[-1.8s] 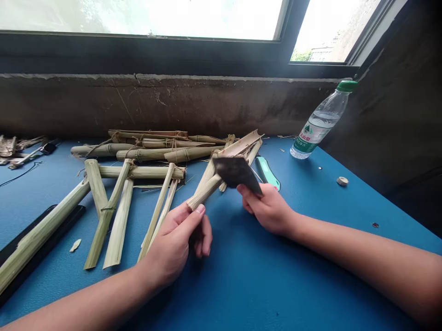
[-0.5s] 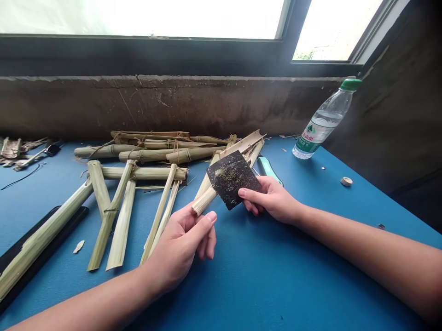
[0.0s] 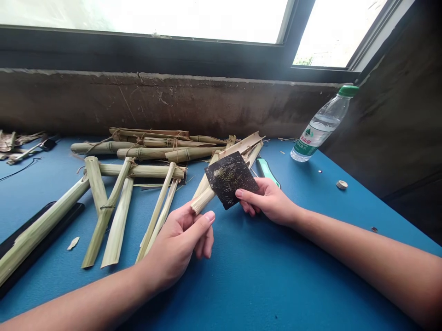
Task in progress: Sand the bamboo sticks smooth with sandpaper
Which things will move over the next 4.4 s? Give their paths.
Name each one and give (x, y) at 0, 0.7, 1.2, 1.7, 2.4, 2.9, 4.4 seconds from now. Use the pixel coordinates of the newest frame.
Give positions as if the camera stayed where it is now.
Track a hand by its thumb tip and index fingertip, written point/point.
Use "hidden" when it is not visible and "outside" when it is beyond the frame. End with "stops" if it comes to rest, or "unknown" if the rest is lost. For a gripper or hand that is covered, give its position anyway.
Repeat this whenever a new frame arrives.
sandpaper sheet, black with tan backing: (231, 179) (250, 160) (241, 172) (222, 185) (220, 187) (222, 181) (211, 200)
pale bamboo stick with slant-cut end: (205, 198) (214, 188) (213, 190) (206, 202) (204, 206) (215, 196) (232, 175)
left hand: (218, 211)/(212, 224) (219, 211)/(213, 225) (215, 208)/(211, 238) (216, 208)/(214, 231) (216, 210)/(214, 234) (218, 212)/(215, 238) (221, 217)/(217, 246)
right hand: (235, 193)/(249, 204) (247, 174)/(248, 188) (251, 186)/(241, 160) (238, 198)/(226, 174) (238, 200)/(226, 175) (238, 203)/(225, 178) (238, 208)/(224, 180)

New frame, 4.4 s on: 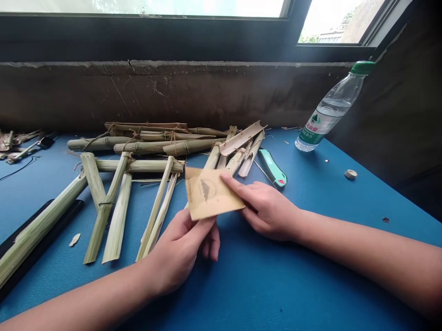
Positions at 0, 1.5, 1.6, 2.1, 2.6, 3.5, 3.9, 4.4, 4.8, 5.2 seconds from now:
sandpaper sheet, black with tan backing: (211, 193) (219, 186) (219, 186) (217, 192) (229, 176) (226, 178) (222, 182) (216, 204) (217, 197) (231, 174)
pale bamboo stick with slant-cut end: (233, 165) (234, 164) (234, 163) (234, 164) (218, 188) (215, 192) (211, 200) (229, 171) (232, 165) (220, 184)
left hand: (222, 210)/(218, 240) (221, 207)/(219, 232) (221, 208)/(219, 233) (221, 209)/(220, 229) (222, 209)/(220, 232) (221, 209)/(221, 234) stops
right hand: (240, 201)/(225, 172) (240, 195)/(226, 170) (240, 195)/(226, 171) (240, 197)/(226, 172) (241, 194)/(227, 169) (241, 194)/(226, 170) (241, 195)/(226, 171) (240, 201)/(220, 177) (241, 201)/(220, 177) (242, 190)/(229, 166)

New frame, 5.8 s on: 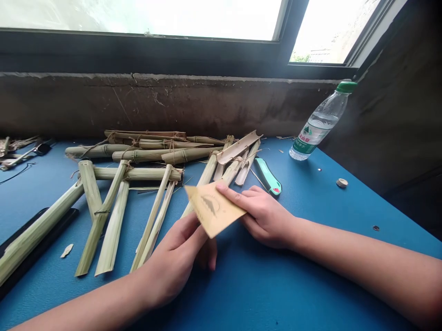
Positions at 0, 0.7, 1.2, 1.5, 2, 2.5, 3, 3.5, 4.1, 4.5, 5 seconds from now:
sandpaper sheet, black with tan backing: (214, 207) (215, 205) (220, 185) (229, 176) (224, 183) (215, 214) (210, 216) (205, 232) (201, 237) (209, 201) (202, 222)
pale bamboo stick with slant-cut end: (229, 176) (227, 178) (213, 203) (219, 192) (215, 198) (221, 188) (222, 185) (221, 187) (221, 190) (226, 180) (223, 187)
left hand: (216, 219)/(215, 249) (217, 220)/(215, 248) (219, 219)/(217, 247) (218, 219)/(217, 247) (219, 221)/(223, 234) (219, 221)/(227, 240) (219, 227)/(223, 248) (224, 230)/(223, 255) (234, 244)/(224, 259) (218, 226)/(225, 252) (223, 233)/(222, 260)
right hand: (238, 209)/(219, 183) (236, 212)/(220, 186) (238, 202)/(224, 178) (239, 197)/(227, 176) (236, 208)/(218, 193) (235, 225)/(236, 239) (234, 224)/(210, 200) (235, 223)/(210, 202) (234, 223)/(207, 203) (233, 215)/(212, 194) (234, 218)/(208, 199)

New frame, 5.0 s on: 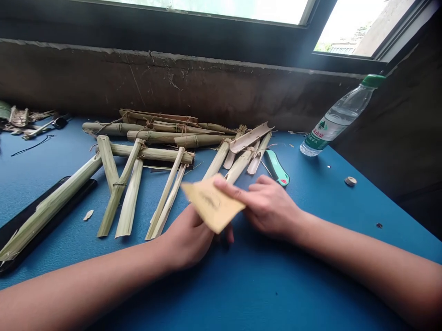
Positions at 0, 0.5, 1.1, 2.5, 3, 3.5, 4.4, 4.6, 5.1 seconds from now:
sandpaper sheet, black with tan backing: (213, 202) (206, 215) (216, 191) (260, 149) (258, 163) (248, 252) (282, 150) (276, 145) (246, 162)
pale bamboo stick with slant-cut end: (235, 171) (235, 173) (239, 169) (233, 182) (233, 185) (237, 175) (231, 186) (225, 175) (220, 171)
left hand: (234, 212)/(230, 237) (239, 212)/(233, 235) (233, 200)/(232, 227) (231, 209)/(232, 238) (235, 221)/(245, 201) (233, 222)/(240, 222) (232, 210)/(242, 195) (221, 189)/(228, 208) (205, 172)/(207, 207)
right hand: (243, 202)/(220, 181) (238, 204)/(217, 181) (236, 201)/(216, 180) (258, 171)/(267, 195) (254, 187)/(244, 185) (244, 224)/(219, 201) (268, 185)/(241, 201) (264, 172)/(252, 188) (255, 171)/(250, 152)

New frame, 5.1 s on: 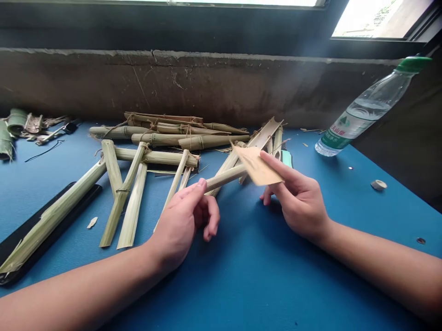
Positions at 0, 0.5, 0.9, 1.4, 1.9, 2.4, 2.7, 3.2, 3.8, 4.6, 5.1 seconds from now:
sandpaper sheet, black with tan backing: (257, 165) (247, 164) (248, 161) (245, 168) (235, 183) (246, 168) (243, 172) (253, 159) (246, 179) (252, 205) (260, 177)
pale bamboo stick with slant-cut end: (228, 177) (220, 181) (219, 182) (219, 185) (239, 155) (211, 195) (210, 198) (225, 187) (214, 191) (227, 195) (223, 193)
left hand: (211, 178)/(214, 218) (198, 173)/(207, 227) (221, 187)/(218, 221) (219, 187)/(220, 218) (232, 197)/(231, 204) (235, 207)/(236, 188) (232, 206)/(239, 194) (202, 178)/(240, 198) (229, 194)/(233, 188) (226, 211)/(239, 194) (231, 210)/(228, 218)
right hand: (268, 176)/(261, 154) (262, 177)/(254, 155) (259, 180)/(264, 150) (257, 184)/(260, 153) (253, 212)/(243, 182) (256, 203)/(251, 172) (256, 206)/(250, 173) (260, 183)/(260, 155) (261, 185)/(259, 166) (260, 193)/(263, 188) (279, 171)/(275, 174)

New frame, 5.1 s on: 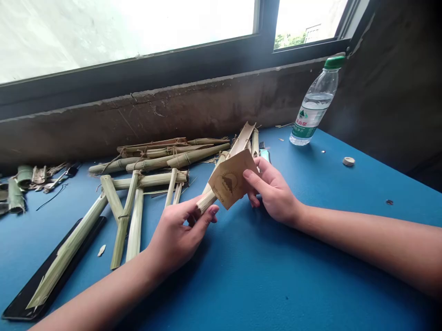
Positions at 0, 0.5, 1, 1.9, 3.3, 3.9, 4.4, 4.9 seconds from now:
sandpaper sheet, black with tan backing: (233, 178) (210, 216) (214, 209) (228, 186) (212, 204) (247, 136) (226, 172) (227, 170)
pale bamboo stick with slant-cut end: (207, 200) (237, 175) (238, 174) (212, 211) (238, 172) (214, 184) (200, 188) (204, 192)
left hand: (215, 212)/(215, 219) (219, 235)/(219, 236) (219, 231)/(228, 230) (220, 223)/(226, 226) (221, 221)/(226, 228) (203, 194)/(209, 201) (197, 190)/(210, 218) (209, 197)/(215, 224)
right hand: (244, 171)/(247, 174) (216, 232)/(216, 212) (218, 217)/(221, 202) (224, 201)/(227, 192) (221, 207)/(226, 197) (244, 152)/(267, 112) (232, 188)/(223, 172) (236, 188)/(223, 169)

